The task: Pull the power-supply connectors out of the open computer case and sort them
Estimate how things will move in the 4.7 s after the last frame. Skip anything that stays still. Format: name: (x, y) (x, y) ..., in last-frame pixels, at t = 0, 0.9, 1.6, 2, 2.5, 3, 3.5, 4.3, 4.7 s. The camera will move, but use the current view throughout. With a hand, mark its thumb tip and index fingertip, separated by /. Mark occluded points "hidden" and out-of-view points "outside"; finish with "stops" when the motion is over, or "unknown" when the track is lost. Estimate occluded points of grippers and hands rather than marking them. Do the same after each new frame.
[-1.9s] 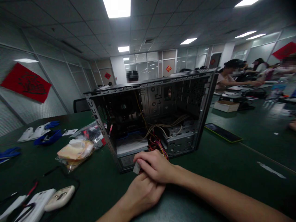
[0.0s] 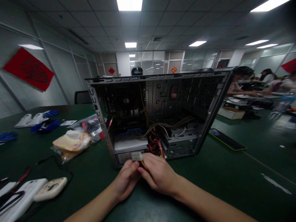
white 24-pin power connector with multicolored wires: (137, 157) (138, 154) (139, 154) (141, 160) (142, 163) (140, 156) (137, 154) (140, 162) (138, 176)
left hand: (139, 162)/(142, 165) (144, 162)/(145, 158) (143, 162)/(145, 158) (145, 166)/(147, 162) (148, 167)/(148, 169) (145, 163)/(144, 160) (140, 160)/(142, 156) (141, 170)/(144, 166) (137, 184)/(140, 176)
right hand: (140, 170)/(135, 165) (146, 162)/(142, 161) (145, 163)/(142, 163) (145, 168)/(141, 166) (145, 170)/(142, 169) (144, 165)/(142, 166) (144, 166)/(138, 159) (146, 173)/(142, 169) (145, 184)/(139, 179)

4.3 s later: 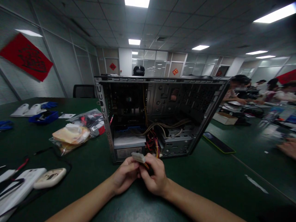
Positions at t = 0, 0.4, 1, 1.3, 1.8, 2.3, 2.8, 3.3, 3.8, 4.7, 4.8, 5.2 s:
white 24-pin power connector with multicolored wires: (138, 158) (137, 166) (138, 164) (137, 163) (131, 154) (128, 139) (122, 114) hidden hidden (121, 110) stops
left hand: (139, 165)/(142, 162) (135, 177)/(137, 170) (136, 179)/(136, 172) (135, 179)/(136, 173) (134, 162)/(139, 156) (132, 158)/(139, 152) (140, 171)/(149, 169) (143, 180)/(152, 176) (142, 177)/(147, 177) (123, 145)/(134, 132) (125, 146)/(134, 132) (139, 158)/(150, 155)
right hand: (143, 168)/(139, 164) (141, 178)/(137, 173) (143, 178)/(138, 173) (143, 175)/(139, 173) (140, 164)/(135, 160) (139, 149)/(136, 145) (127, 118)/(130, 118) (128, 116)/(131, 117) (124, 115)/(127, 119) (152, 177)/(162, 180) (149, 177)/(159, 182) (147, 184)/(154, 184)

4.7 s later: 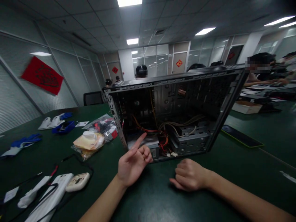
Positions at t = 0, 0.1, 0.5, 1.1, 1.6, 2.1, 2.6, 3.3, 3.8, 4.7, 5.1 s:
white 24-pin power connector with multicolored wires: (131, 115) (131, 115) (131, 115) (159, 195) (180, 170) (175, 167) (171, 145) (170, 147) (167, 151) (168, 149) (166, 149)
left hand: (138, 148)/(146, 133) (140, 148)/(146, 133) (156, 159)/(166, 156) (169, 180)/(169, 167) (164, 173)/(175, 172) (162, 169)/(169, 168) (165, 159)/(166, 163) (168, 160)/(168, 163) (166, 165)/(166, 168) (166, 161)/(168, 167) (164, 159)/(167, 163)
right hand: (170, 176)/(181, 179) (167, 176)/(178, 180) (166, 183)/(173, 183) (172, 191)/(165, 166) (174, 177)/(159, 166) (171, 174)/(158, 162) (170, 152)/(163, 163) (169, 154)/(164, 164) (169, 158)/(166, 167) (169, 157)/(166, 166) (168, 155)/(170, 167)

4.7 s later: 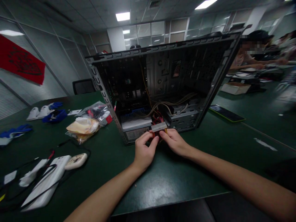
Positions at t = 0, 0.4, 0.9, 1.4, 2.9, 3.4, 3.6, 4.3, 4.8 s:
white 24-pin power connector with multicolored wires: (159, 127) (157, 127) (153, 128) (148, 126) (147, 137) (147, 137) (148, 135) (146, 136) (146, 140)
left hand: (158, 137)/(159, 143) (155, 136)/(158, 139) (155, 137)/(156, 133) (154, 135)/(154, 130) (156, 139)/(156, 139) (156, 140)/(155, 140) (156, 139)/(155, 138) (155, 139)/(155, 139) (157, 142)/(156, 143)
right hand: (160, 133)/(158, 142) (159, 132)/(161, 143) (159, 135)/(158, 141) (158, 134)/(158, 139) (158, 142)/(156, 144) (156, 141)/(157, 143) (158, 137)/(158, 140) (157, 139)/(157, 142) (159, 145)/(153, 144)

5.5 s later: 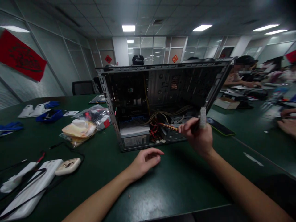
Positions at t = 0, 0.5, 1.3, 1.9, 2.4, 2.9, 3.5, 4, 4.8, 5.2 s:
white 24-pin power connector with multicolored wires: (175, 132) (204, 118) hidden hidden hidden hidden (123, 99) (136, 147) (157, 143) (156, 138)
left hand: (162, 159)/(164, 154) (162, 158)/(165, 160) (162, 159)/(166, 165) (162, 159)/(166, 168) (163, 159)/(166, 170) (161, 154)/(161, 165) (138, 136)/(143, 127) (145, 151)/(151, 156) (151, 153)/(157, 156) (150, 146)/(151, 151)

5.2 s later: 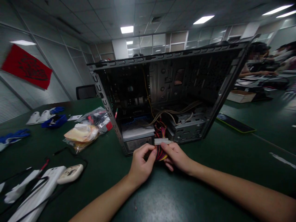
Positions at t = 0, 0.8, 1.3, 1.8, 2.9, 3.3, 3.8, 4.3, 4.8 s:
white 24-pin power connector with multicolored wires: (161, 141) (159, 142) (160, 143) (160, 144) (161, 146) (162, 147) (161, 148) (160, 150) (149, 144)
left hand: (156, 150)/(158, 156) (155, 148)/(156, 152) (157, 150)/(161, 152) (158, 151)/(158, 153) (161, 155)/(162, 154) (162, 156)/(162, 156) (161, 156)/(160, 161) (164, 158)/(162, 158) (156, 149)/(158, 146)
right hand: (161, 144)/(169, 161) (159, 143)/(169, 161) (160, 145)/(169, 162) (160, 146)/(167, 164) (162, 149)/(168, 166) (164, 148)/(167, 167) (164, 151)/(165, 168) (164, 150)/(166, 167) (157, 156)/(158, 159)

